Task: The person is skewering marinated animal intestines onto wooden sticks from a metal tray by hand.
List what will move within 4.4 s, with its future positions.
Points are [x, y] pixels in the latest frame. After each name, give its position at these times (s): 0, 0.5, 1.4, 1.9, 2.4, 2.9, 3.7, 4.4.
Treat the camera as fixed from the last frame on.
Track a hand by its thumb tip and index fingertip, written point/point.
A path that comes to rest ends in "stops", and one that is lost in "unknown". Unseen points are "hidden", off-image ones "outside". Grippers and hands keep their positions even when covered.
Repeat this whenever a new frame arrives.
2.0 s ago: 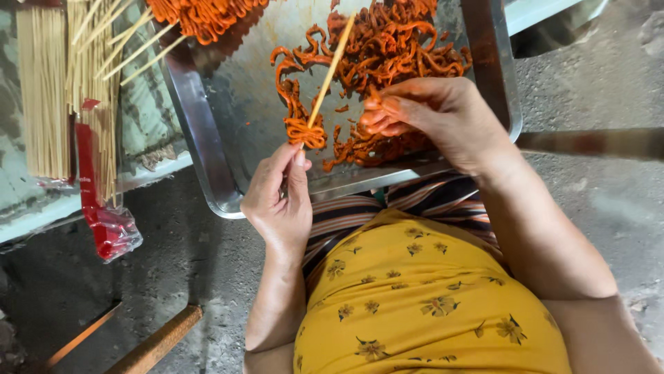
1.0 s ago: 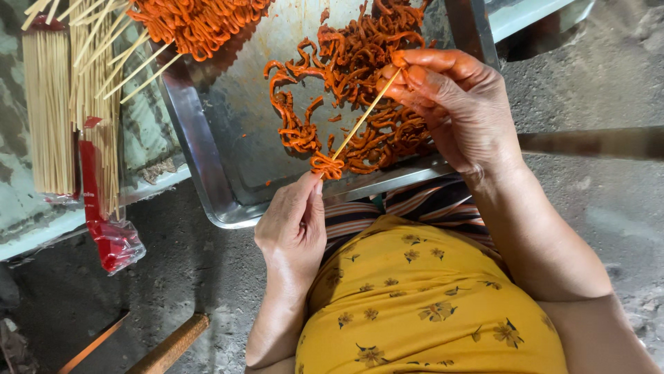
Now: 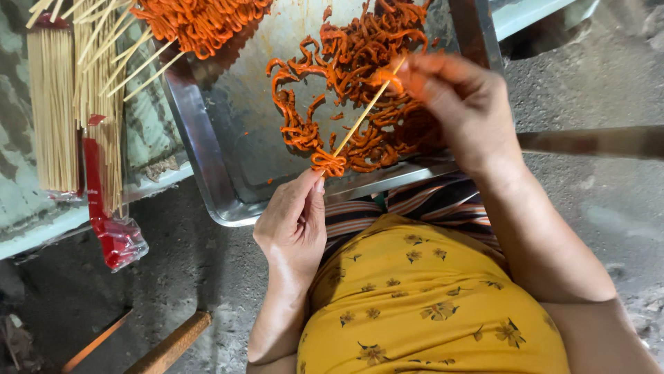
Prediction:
wooden skewer with threaded intestines: [350, 134] [361, 132] [324, 118] [309, 117] [311, 114] [314, 113] [323, 117] [362, 146]
orange marinated intestine strand: [389, 80] [362, 114] [314, 140] hidden hidden hidden hidden hidden
orange marinated intestine strand: hidden hidden hidden hidden hidden [389, 115] [410, 119] [420, 67]
left hand: [319, 181]/[314, 170] [329, 173]/[325, 161] [304, 164]/[298, 151] [296, 162]/[286, 152] [295, 166]/[287, 153] [296, 166]/[287, 155] [301, 169]/[295, 159] [328, 186]/[324, 176]
right hand: [412, 89]/[402, 70] [389, 105]/[375, 103] [421, 132]/[430, 104] [424, 74]/[413, 44] [437, 108]/[440, 101] [408, 124]/[407, 107] [414, 102]/[411, 81] [445, 69]/[441, 52]

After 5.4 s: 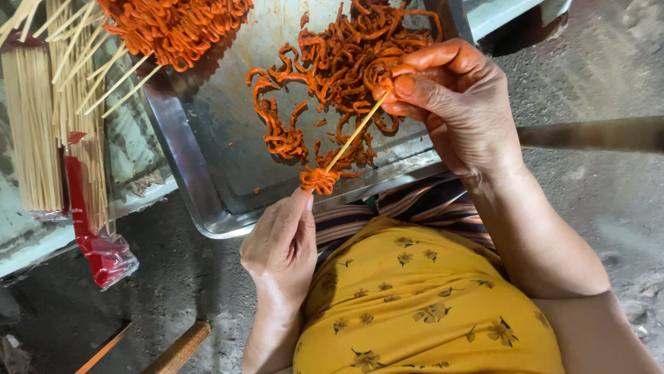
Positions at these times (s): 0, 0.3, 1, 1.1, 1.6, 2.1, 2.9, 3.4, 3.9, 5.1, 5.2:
wooden skewer with threaded intestines: [341, 152] [338, 151] [338, 148] [339, 149] [345, 139] [350, 120] [349, 114] [353, 117] [290, 101] [279, 100] [280, 101]
orange marinated intestine strand: [384, 83] [383, 79] [380, 80] [388, 86] [353, 115] [338, 143] [329, 133] [335, 132] [287, 127] [279, 125] [281, 126]
left hand: [308, 196]/[301, 185] [305, 195]/[300, 181] [308, 191]/[301, 179] [308, 191]/[302, 181] [316, 184]/[309, 173] [322, 172]/[314, 161] [316, 164]/[308, 151] [321, 165]/[313, 153] [274, 157]/[262, 148] stops
right hand: [414, 81]/[417, 61] [412, 80]/[406, 64] [406, 88]/[406, 74] [423, 77]/[417, 71] [387, 106]/[377, 98] [375, 113]/[348, 108] [420, 86]/[408, 72] [436, 58]/[433, 53] [493, 35]/[505, 15] [446, 88]/[430, 94] [440, 89]/[425, 95]

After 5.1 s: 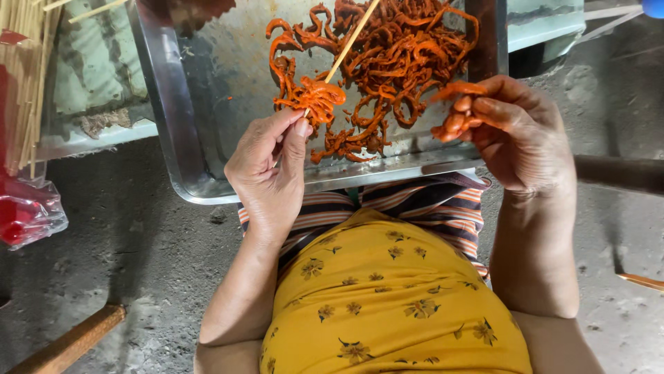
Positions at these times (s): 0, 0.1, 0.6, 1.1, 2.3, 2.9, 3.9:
wooden skewer with threaded intestines: [334, 69] [335, 70] [338, 72] [339, 73] [356, 88] [392, 122] [385, 118]
orange marinated intestine strand: [326, 93] [327, 95] [330, 97] [332, 96] [339, 114] hidden hidden
long orange marinated intestine strand: [454, 107] [455, 108] [415, 101] [429, 106] [425, 114] [438, 96] [428, 98]
left hand: [303, 127]/[298, 112] [303, 128]/[298, 112] [306, 126]/[300, 111] [307, 126]/[301, 112] [316, 135]/[313, 122] [343, 156]/[341, 146] [338, 164]/[342, 147]
right hand: [488, 102]/[471, 105] [483, 102]/[466, 104] [436, 122]/[428, 103] [432, 121]/[432, 101] [439, 104]/[430, 94] [455, 83]/[449, 63] [431, 93]/[437, 64]

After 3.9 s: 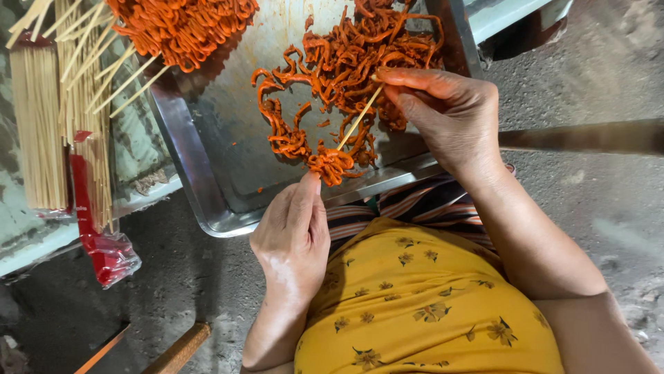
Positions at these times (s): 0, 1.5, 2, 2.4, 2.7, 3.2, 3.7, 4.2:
wooden skewer with threaded intestines: [349, 135] [356, 141] [352, 144] [351, 147] [348, 154] [347, 152] [352, 149] [342, 143]
long orange marinated intestine strand: [392, 102] [403, 79] [407, 81] [405, 85] [407, 89] [398, 94] [404, 90] [397, 82]
left hand: [316, 186]/[311, 173] [317, 190]/[311, 181] [314, 191]/[307, 181] [310, 193]/[307, 182] [304, 205]/[302, 193] [310, 199]/[303, 189] [313, 196]/[307, 188] [308, 192]/[302, 183]
right hand: [394, 96]/[391, 68] [428, 75]/[415, 66] [427, 76]/[412, 67] [424, 83]/[414, 71] [414, 98]/[412, 84] [429, 90]/[416, 88] [426, 74]/[414, 68] [434, 75]/[419, 70]

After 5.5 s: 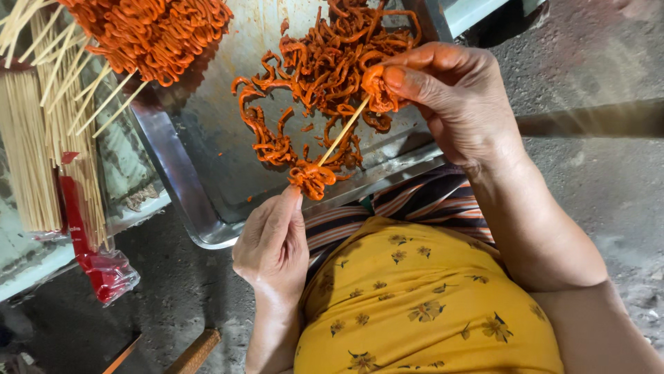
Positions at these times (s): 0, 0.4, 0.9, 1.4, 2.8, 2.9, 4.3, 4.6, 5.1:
long orange marinated intestine strand: [381, 89] [387, 106] [390, 97] [385, 106] [380, 104] [381, 104] [382, 101] [384, 110] [377, 98]
left hand: [296, 198]/[289, 190] [298, 199]/[290, 188] [299, 195]/[292, 188] [311, 200]/[300, 190] [303, 196]/[295, 187] stops
right hand: [401, 81]/[402, 65] [404, 95]/[403, 79] [411, 82]/[411, 77] [361, 71]/[360, 52] [408, 80]/[402, 61] [407, 81]/[402, 62] [409, 70]/[399, 53] [396, 80]/[388, 60] [408, 68]/[403, 49]

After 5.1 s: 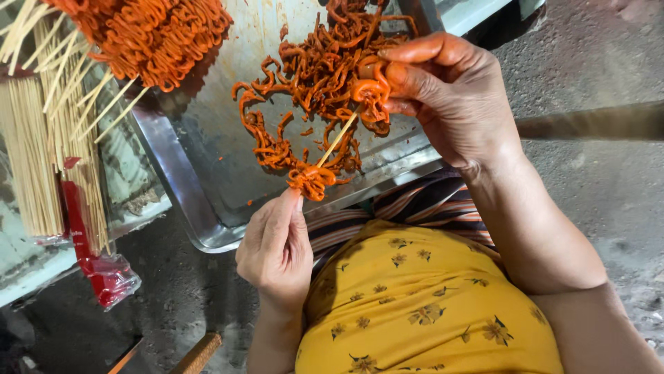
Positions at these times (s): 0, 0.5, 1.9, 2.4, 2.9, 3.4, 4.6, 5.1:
wooden skewer with threaded intestines: [330, 151] [322, 145] [327, 149] [328, 149] [327, 148] [326, 142] [325, 127] [327, 122]
long orange marinated intestine strand: [371, 98] [364, 89] [366, 97] [368, 102] [365, 103] [361, 96] [322, 133] [325, 127]
left hand: [296, 195]/[289, 187] [291, 196]/[280, 187] [293, 199]/[286, 189] [296, 198]/[288, 189] [299, 195]/[289, 185] [298, 190]/[287, 182] [298, 178]/[285, 171] [300, 178]/[288, 173]
right hand: [402, 67]/[397, 48] [405, 70]/[396, 50] [390, 82]/[392, 68] [391, 91]/[391, 74] [376, 69]/[377, 55] [370, 77]/[363, 58] [369, 97]/[360, 56] [326, 151]/[319, 117]

